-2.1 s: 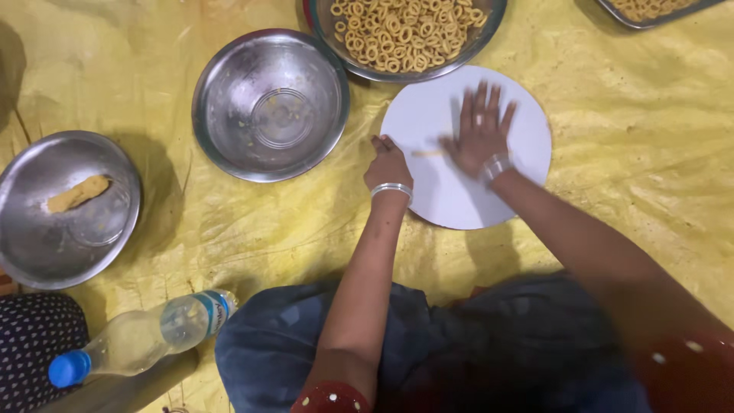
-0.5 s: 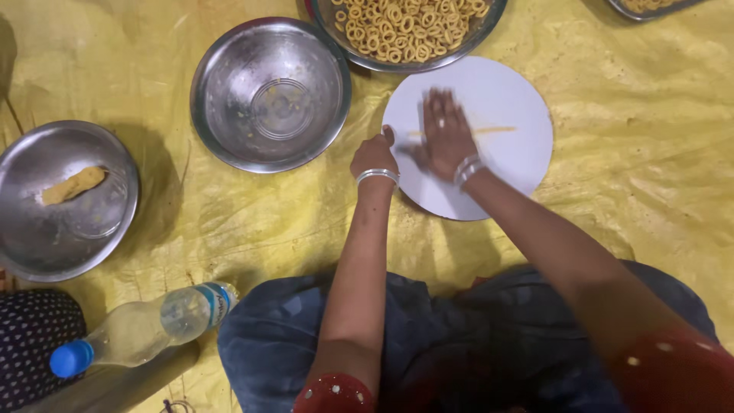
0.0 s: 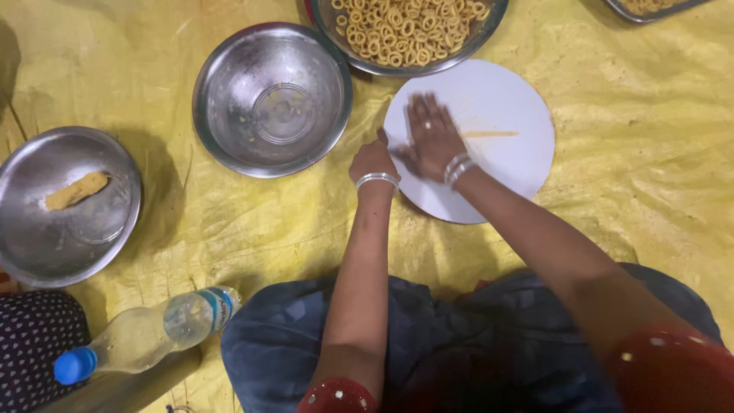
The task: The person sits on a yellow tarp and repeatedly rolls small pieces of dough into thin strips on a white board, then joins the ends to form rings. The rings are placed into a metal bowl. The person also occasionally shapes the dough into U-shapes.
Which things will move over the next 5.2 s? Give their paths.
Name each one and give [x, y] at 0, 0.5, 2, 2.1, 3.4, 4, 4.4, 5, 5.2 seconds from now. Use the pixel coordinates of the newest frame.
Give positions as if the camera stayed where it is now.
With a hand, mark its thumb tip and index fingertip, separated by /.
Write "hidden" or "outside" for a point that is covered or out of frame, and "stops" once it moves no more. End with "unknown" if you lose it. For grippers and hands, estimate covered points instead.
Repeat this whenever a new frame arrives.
thin yellow dough strip: [463, 135] [464, 168] [463, 137] [461, 123] [466, 156] [468, 159] [469, 147] [465, 138] [462, 156]
left hand: [395, 178]/[378, 126] [392, 176]/[377, 124] [391, 174]/[375, 125] [392, 177]/[375, 125] [379, 148]/[359, 144] [379, 148]/[360, 145] [367, 146]/[358, 144] [376, 148]/[361, 144] [378, 148]/[363, 146]
right hand: [395, 150]/[409, 102] [442, 185]/[458, 130] [464, 120]/[497, 72] [463, 98]/[500, 53] [398, 199]/[405, 145] [401, 211]/[404, 158] [404, 201]/[404, 146] [434, 152]/[460, 100] [449, 194]/[468, 136]

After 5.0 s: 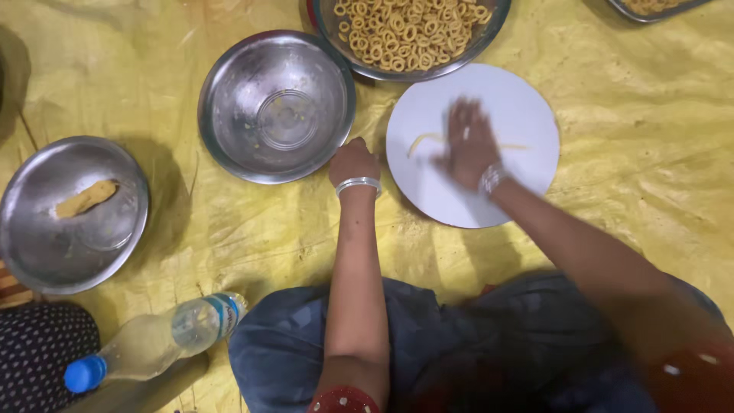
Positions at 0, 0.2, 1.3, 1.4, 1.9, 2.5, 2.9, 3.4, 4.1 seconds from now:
thin yellow dough strip: [464, 141] [462, 159] [483, 147] [483, 145] [465, 142] [456, 130] [454, 135] stops
small dough ring: hidden hidden hidden hidden hidden hidden [493, 157] [490, 165] [488, 175]
left hand: [377, 153]/[362, 150] [378, 153]/[363, 151] [436, 164]/[436, 157] [435, 167]/[432, 162] [479, 164]/[485, 166] [478, 140]/[475, 135] [479, 146]/[476, 143] [480, 154]/[458, 135] [482, 168]/[465, 133]
right hand: [435, 156]/[459, 103] [450, 197]/[468, 139] [522, 155]/[521, 153] [530, 145]/[527, 148] [516, 147]/[513, 139] [501, 149]/[499, 140] [496, 153]/[496, 146] [490, 157]/[502, 142] [494, 163]/[491, 161]

